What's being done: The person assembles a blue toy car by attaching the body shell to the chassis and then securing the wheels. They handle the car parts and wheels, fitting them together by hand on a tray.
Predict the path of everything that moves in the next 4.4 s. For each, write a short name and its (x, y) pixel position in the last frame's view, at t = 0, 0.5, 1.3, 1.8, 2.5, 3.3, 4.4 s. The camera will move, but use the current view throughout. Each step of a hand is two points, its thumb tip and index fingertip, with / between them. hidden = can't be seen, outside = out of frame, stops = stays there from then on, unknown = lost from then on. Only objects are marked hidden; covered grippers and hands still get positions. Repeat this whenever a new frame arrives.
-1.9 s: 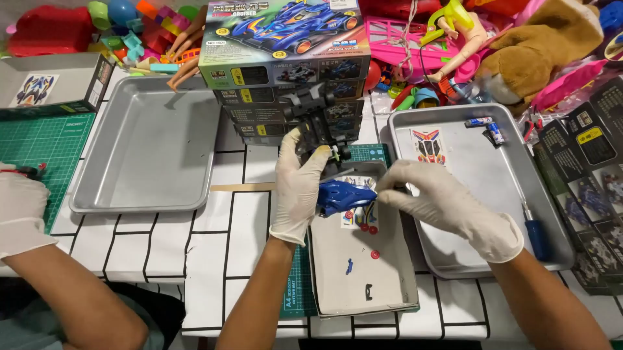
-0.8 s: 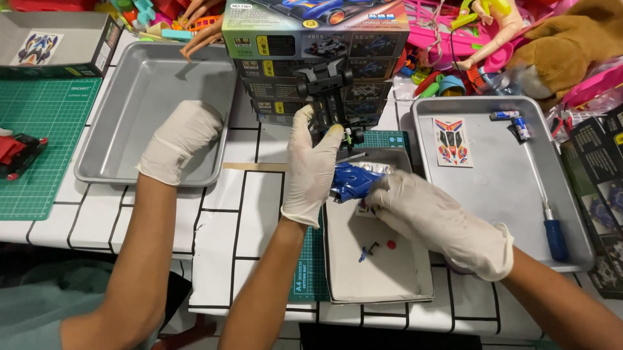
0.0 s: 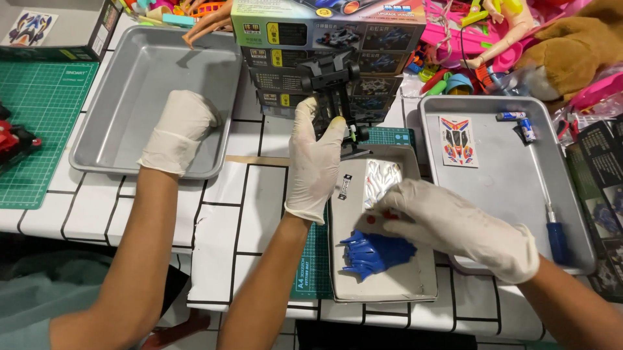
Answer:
black toy car chassis: (334, 97) (335, 97) (398, 143) (402, 142) (399, 141) (371, 132) (315, 110)
blue car body shell: (377, 254) (377, 254) (377, 254) (377, 254) (377, 254) (377, 254) (373, 235)
small black bracket with metal contacts: (344, 187) (352, 192) (398, 144) (403, 142) (400, 136) hidden hidden
left hand: (342, 119)/(331, 104) (342, 120)/(333, 106) (390, 152)/(389, 130) (388, 148)/(387, 136) (382, 144)/(376, 133) (360, 126)/(350, 113) (314, 111)/(293, 83)
right hand: (380, 226)/(377, 210) (351, 217)/(357, 208) (404, 149)/(410, 138) (410, 142)/(413, 135) (410, 149)/(448, 102) (417, 152)/(441, 95) (390, 245)/(350, 226)

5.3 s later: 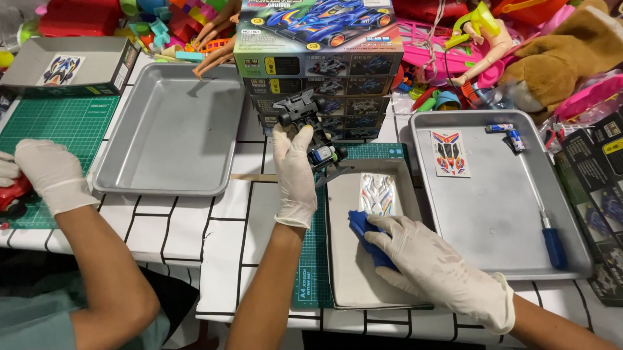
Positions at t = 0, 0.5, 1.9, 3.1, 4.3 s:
black toy car chassis: (311, 133) (319, 137) (373, 206) (369, 198) (382, 197)
blue car body shell: (374, 238) (384, 235) (400, 184) (368, 176) (386, 183)
small blue plastic part: hidden (379, 260) (379, 260) (416, 164) hidden
left hand: (307, 126)/(285, 110) (315, 127)/(294, 111) (400, 171)/(397, 159) (390, 166)/(381, 161) (402, 175)/(395, 150)
right hand: (380, 270)/(366, 237) (398, 254)/(379, 232) (397, 220)/(408, 165) (408, 172)/(404, 146) (401, 164)/(398, 150)

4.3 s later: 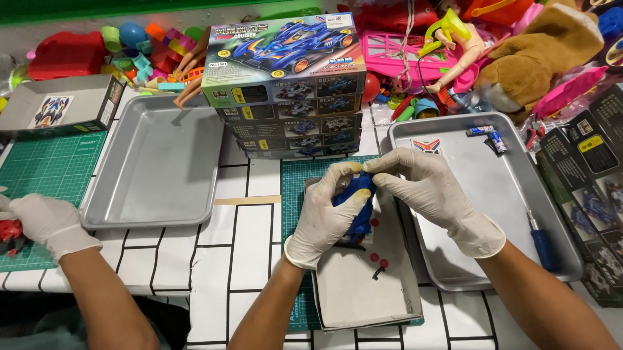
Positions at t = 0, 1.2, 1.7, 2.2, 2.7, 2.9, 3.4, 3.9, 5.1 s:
black toy car chassis: (354, 216) (356, 217) (359, 219) (357, 216) (352, 214) (349, 217) (347, 209) (351, 211) (348, 185)
blue car body shell: (356, 202) (357, 205) (359, 208) (358, 204) (354, 196) (352, 182) (395, 143) (370, 166) (379, 160)
left hand: (371, 193)/(363, 168) (370, 189)/(363, 166) (371, 190)/(364, 172) (362, 185)/(353, 165) (349, 176)/(338, 157) (339, 171)/(319, 151) (338, 184)/(323, 185) (344, 188)/(329, 194) (337, 176)/(327, 163)
right hand: (371, 181)/(367, 168) (372, 180)/(371, 170) (372, 183)/(370, 176) (363, 187)/(363, 168) (358, 196)/(364, 146) (350, 214)/(362, 136) (382, 171)/(399, 115) (363, 198)/(369, 144) (366, 192)/(378, 131)

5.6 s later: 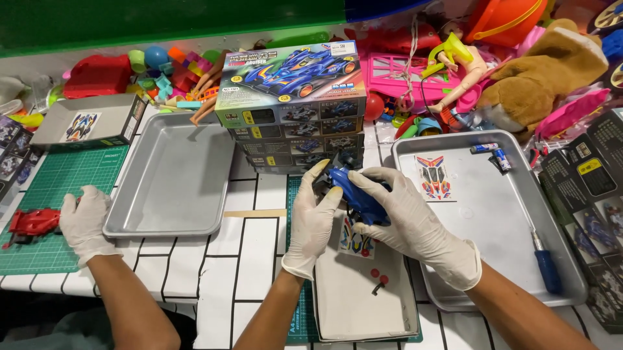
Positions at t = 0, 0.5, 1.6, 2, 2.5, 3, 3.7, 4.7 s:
black toy car chassis: (349, 194) (348, 199) (337, 189) (332, 186) (328, 183) (322, 189) stops
blue car body shell: (357, 195) (353, 200) (340, 186) (334, 182) (330, 179) (327, 183) stops
small black body clip: (378, 288) (378, 288) (378, 288) (378, 288) (369, 248) (360, 207) (359, 203) (366, 196)
left hand: (342, 188)/(327, 159) (339, 185)/(324, 162) (357, 189)/(343, 173) (344, 185)/(332, 177) (337, 185)/(334, 174) (341, 184)/(324, 167) (350, 187)/(321, 167) (356, 189)/(327, 168)
right hand: (352, 229)/(347, 170) (349, 250)/(347, 173) (358, 206)/(352, 164) (375, 224)/(368, 199) (367, 274)/(381, 286) (364, 212)/(363, 203) (362, 205)/(356, 201) (368, 195)/(367, 191)

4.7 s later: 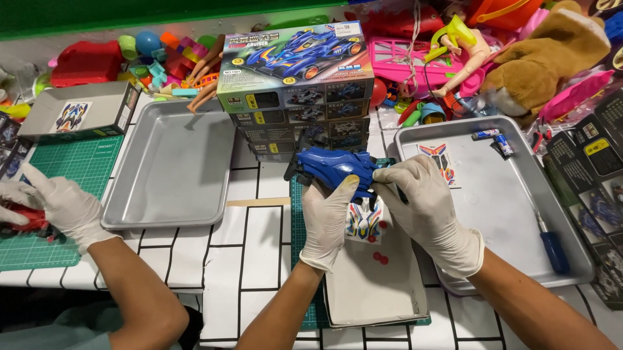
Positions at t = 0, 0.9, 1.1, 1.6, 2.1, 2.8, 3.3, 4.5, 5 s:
black toy car chassis: (334, 174) (335, 175) (337, 175) (339, 176) (343, 174) (343, 171) (343, 170) (351, 190) (363, 222)
blue car body shell: (337, 169) (338, 170) (340, 171) (341, 172) (346, 170) (346, 168) (346, 167) (351, 186) (363, 222)
left hand: (365, 173)/(333, 152) (364, 176)/(337, 155) (370, 179)/(341, 156) (371, 177)/(341, 153) (371, 175)/(349, 159) (371, 175)/(348, 155) (371, 176)/(350, 156) (364, 183)/(348, 175) (363, 185)/(358, 178)
right hand: (376, 178)/(377, 174) (378, 178)/(380, 176) (378, 183)/(396, 160) (376, 191)/(386, 142) (374, 190)/(377, 155) (370, 194)/(376, 159) (373, 190)/(373, 156) (377, 177)/(385, 160) (373, 189)/(365, 178)

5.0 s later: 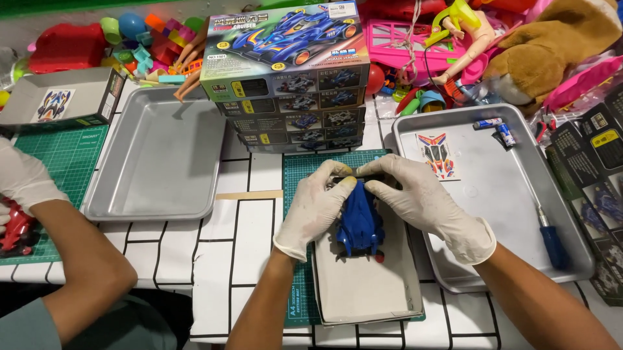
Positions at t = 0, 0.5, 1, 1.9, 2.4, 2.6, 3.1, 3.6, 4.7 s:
black toy car chassis: (357, 217) (351, 212) (353, 204) (358, 170) (364, 173) (367, 176) (371, 200) (366, 206) (363, 200)
blue car body shell: (357, 217) (350, 210) (352, 203) (357, 168) (364, 171) (367, 175) (372, 205) (366, 205) (363, 198)
left hand: (356, 178)/(352, 171) (337, 166)/(343, 166) (337, 161)/(342, 162) (363, 176)/(357, 163) (371, 180)/(364, 163) (371, 183)/(365, 168) (379, 192)/(374, 168) (366, 175)/(360, 149) (350, 168)/(353, 157)
right hand: (367, 183)/(360, 171) (369, 180)/(361, 157) (374, 170)/(368, 147) (373, 184)/(378, 126) (380, 192)/(398, 123) (386, 182)/(405, 122) (382, 184)/(381, 163) (378, 190)/(377, 159) (369, 231)/(369, 153)

